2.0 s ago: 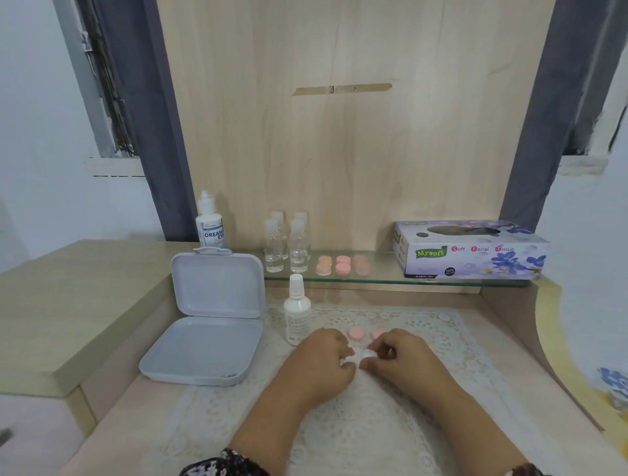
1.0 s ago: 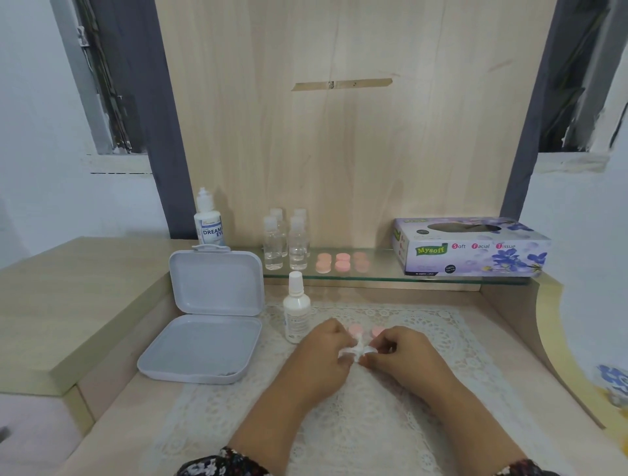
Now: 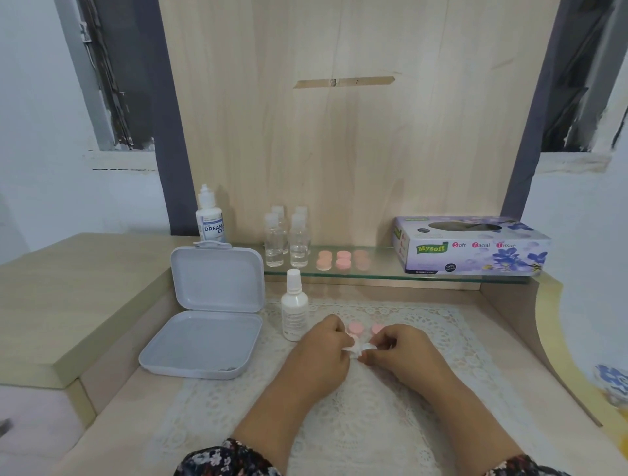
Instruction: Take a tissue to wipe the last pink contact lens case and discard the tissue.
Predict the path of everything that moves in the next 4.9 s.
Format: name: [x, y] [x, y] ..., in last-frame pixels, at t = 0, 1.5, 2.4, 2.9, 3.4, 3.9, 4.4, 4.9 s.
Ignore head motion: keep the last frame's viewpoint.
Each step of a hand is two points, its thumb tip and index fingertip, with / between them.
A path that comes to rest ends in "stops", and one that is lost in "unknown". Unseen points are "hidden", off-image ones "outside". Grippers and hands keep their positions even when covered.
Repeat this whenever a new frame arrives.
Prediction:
white tissue: [354, 346] hidden hidden [356, 315] [373, 346] [359, 317] [355, 314] [350, 311]
left hand: [345, 340]/[350, 338] [349, 343]/[358, 330] [362, 344]/[376, 327] [350, 314]/[351, 303] [357, 342]/[367, 338] [349, 315]/[352, 316] [356, 384]/[364, 372] [340, 311]/[346, 323]
right hand: [358, 356]/[370, 349] [359, 355]/[369, 348] [368, 358]/[371, 359] [364, 359]/[369, 353] [363, 357]/[373, 358] [363, 362]/[369, 353] [369, 360]/[372, 356] [372, 352]/[379, 346]

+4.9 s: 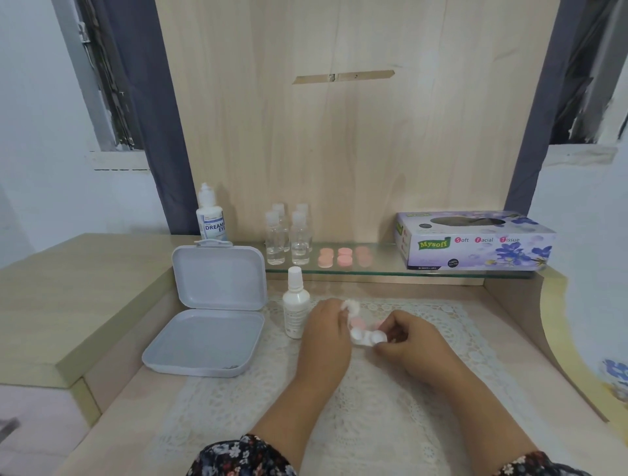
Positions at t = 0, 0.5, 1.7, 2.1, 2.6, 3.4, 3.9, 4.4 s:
white tissue: [351, 308] [348, 322] [358, 340] [361, 344] [373, 318] [374, 327] [386, 313] [375, 312]
white contact lens case base: [368, 337] [373, 322] [362, 315] [366, 317] [359, 324] [363, 326] [369, 318] [361, 317]
left hand: [342, 308]/[348, 320] [356, 314]/[356, 320] [364, 320]/[365, 309] [368, 322]/[371, 310] [365, 329]/[369, 317] [372, 332]/[378, 321] [381, 328]/[381, 307] [372, 327]/[370, 303]
right hand: [374, 349]/[381, 342] [374, 335]/[378, 325] [373, 332]/[369, 314] [382, 310]/[368, 321] [379, 311]/[374, 322] [377, 336]/[371, 334] [384, 322]/[383, 321] [375, 313]/[371, 314]

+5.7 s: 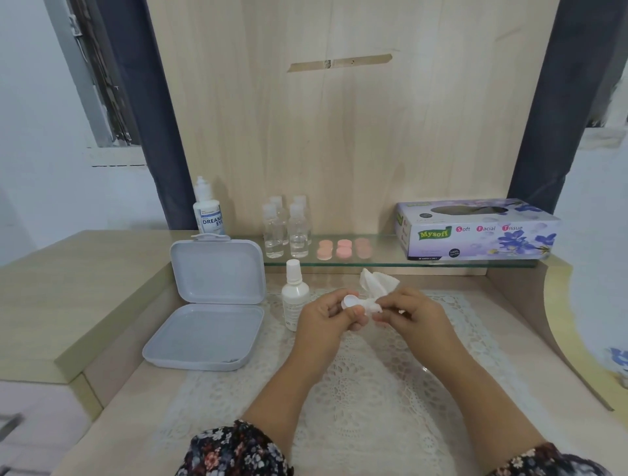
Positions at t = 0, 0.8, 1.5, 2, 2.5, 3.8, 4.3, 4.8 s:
white tissue: [377, 287] [371, 326] [367, 312] [365, 312] [364, 316] [361, 317] [355, 328] [354, 317]
white contact lens case base: [358, 304] [362, 306] [383, 303] [384, 298] [378, 305] [379, 302] [370, 315] [374, 306]
left hand: [360, 309]/[362, 295] [364, 315]/[358, 294] [369, 313]/[367, 300] [351, 297]/[359, 299] [355, 310]/[354, 314] [349, 300]/[350, 299] [348, 310]/[343, 320] [343, 304]/[343, 310]
right hand: [376, 313]/[372, 311] [365, 316]/[364, 296] [377, 313]/[378, 294] [378, 309]/[380, 290] [370, 317]/[372, 299] [369, 316]/[371, 295] [360, 327]/[360, 306] [364, 318]/[365, 298]

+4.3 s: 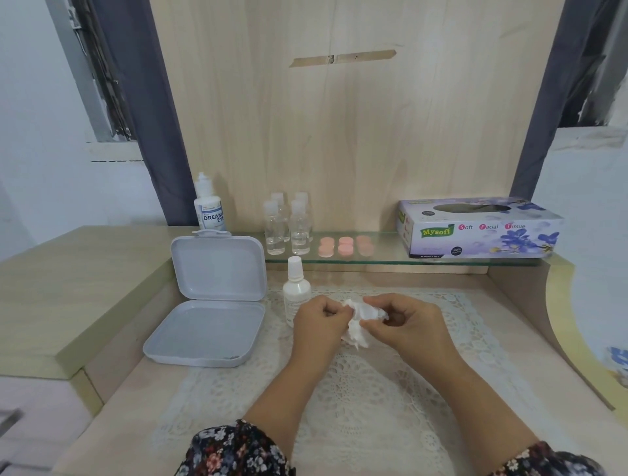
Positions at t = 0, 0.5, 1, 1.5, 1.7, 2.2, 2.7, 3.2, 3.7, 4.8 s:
white tissue: [356, 326] [356, 314] [363, 308] [362, 315] [374, 312] [359, 312] [346, 301] [346, 313] [324, 327] outside
white contact lens case base: [372, 313] [376, 303] [372, 291] [364, 292] [373, 288] [357, 304] [380, 292] [372, 340] hidden hidden
left hand: [349, 308]/[344, 318] [345, 302]/[344, 307] [352, 305]/[363, 296] [351, 306]/[356, 293] [363, 298]/[374, 299] [356, 312]/[365, 302] [339, 303]/[347, 300] [336, 312]/[343, 306] [320, 319]/[324, 322] outside
right hand: [362, 324]/[362, 303] [366, 315]/[367, 296] [370, 303]/[375, 284] [367, 307]/[370, 288] [374, 303]/[379, 287] [360, 311]/[364, 299] [385, 298]/[385, 292] [376, 343]/[377, 333] [329, 327]/[328, 311] outside

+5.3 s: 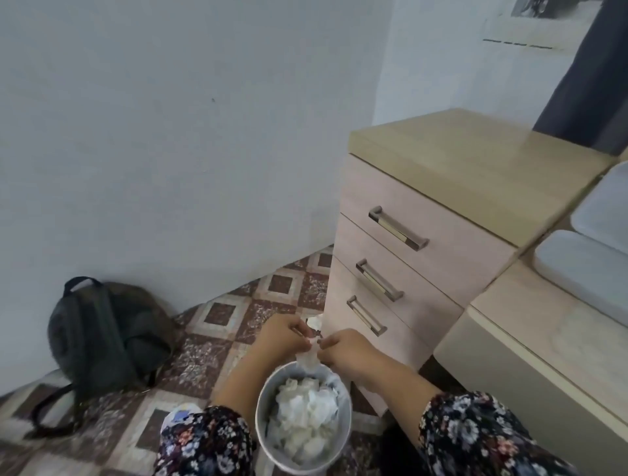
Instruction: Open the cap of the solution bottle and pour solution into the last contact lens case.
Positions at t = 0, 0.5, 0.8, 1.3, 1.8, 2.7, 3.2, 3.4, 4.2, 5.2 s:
left hand: [305, 347]/[310, 340] [323, 340]/[326, 332] [355, 314]/[355, 310] [452, 261]/[452, 264] outside outside outside outside outside outside
right hand: [319, 355]/[315, 352] [347, 339]/[335, 335] [360, 323]/[352, 317] [454, 281]/[467, 270] outside outside outside outside outside outside

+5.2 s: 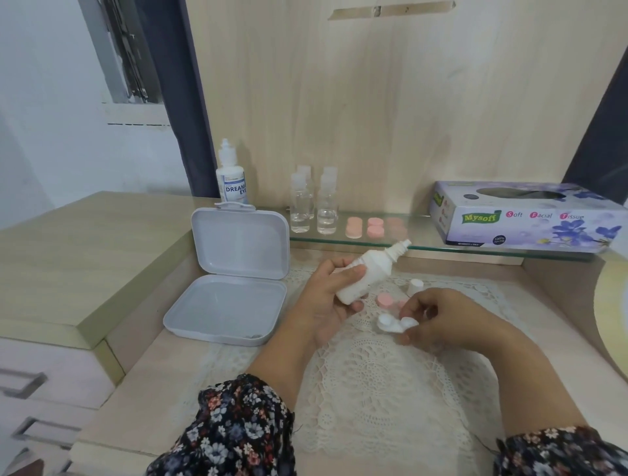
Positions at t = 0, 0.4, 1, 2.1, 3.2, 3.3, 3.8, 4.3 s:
white contact lens case base: [397, 323] [393, 293] [400, 290] [391, 289] stops
white solution bottle: [366, 274] [342, 268] [338, 260] stops
left hand: [367, 271]/[358, 268] [341, 261]/[343, 264] [337, 254]/[335, 257] [342, 251]/[340, 261] [343, 251]/[341, 256] stops
right hand: [400, 343]/[404, 326] [383, 307]/[394, 293] [396, 305]/[396, 290] [390, 300]/[389, 286] stops

